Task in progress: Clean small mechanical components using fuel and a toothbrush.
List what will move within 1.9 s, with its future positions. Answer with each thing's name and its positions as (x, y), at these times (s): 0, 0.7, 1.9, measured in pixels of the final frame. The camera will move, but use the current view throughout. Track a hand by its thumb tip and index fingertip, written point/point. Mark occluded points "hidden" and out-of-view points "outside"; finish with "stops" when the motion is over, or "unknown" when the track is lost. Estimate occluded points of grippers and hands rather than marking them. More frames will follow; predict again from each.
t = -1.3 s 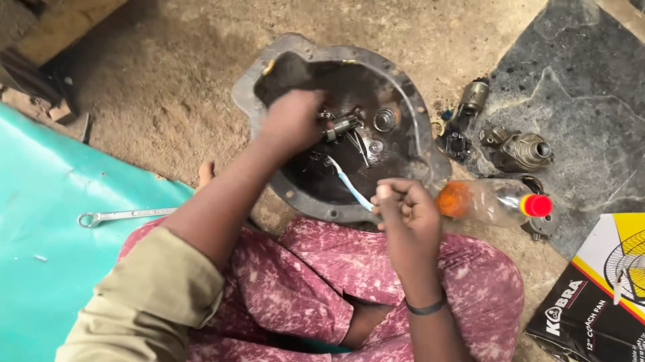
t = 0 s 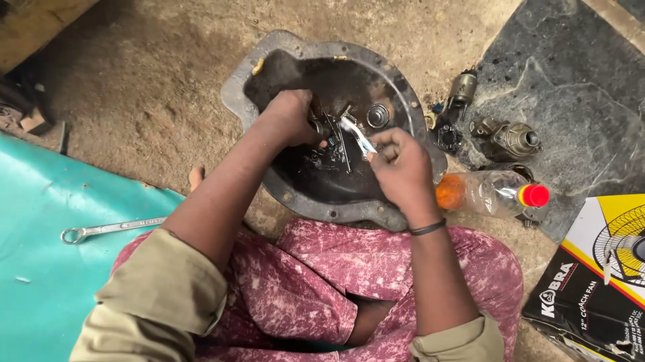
white and blue toothbrush: (361, 139) (346, 142) (352, 143)
left hand: (322, 143)/(312, 114) (321, 144)/(311, 116) (326, 106)/(305, 103)
right hand: (369, 159)/(370, 145) (349, 158)/(350, 145) (355, 157)/(355, 147)

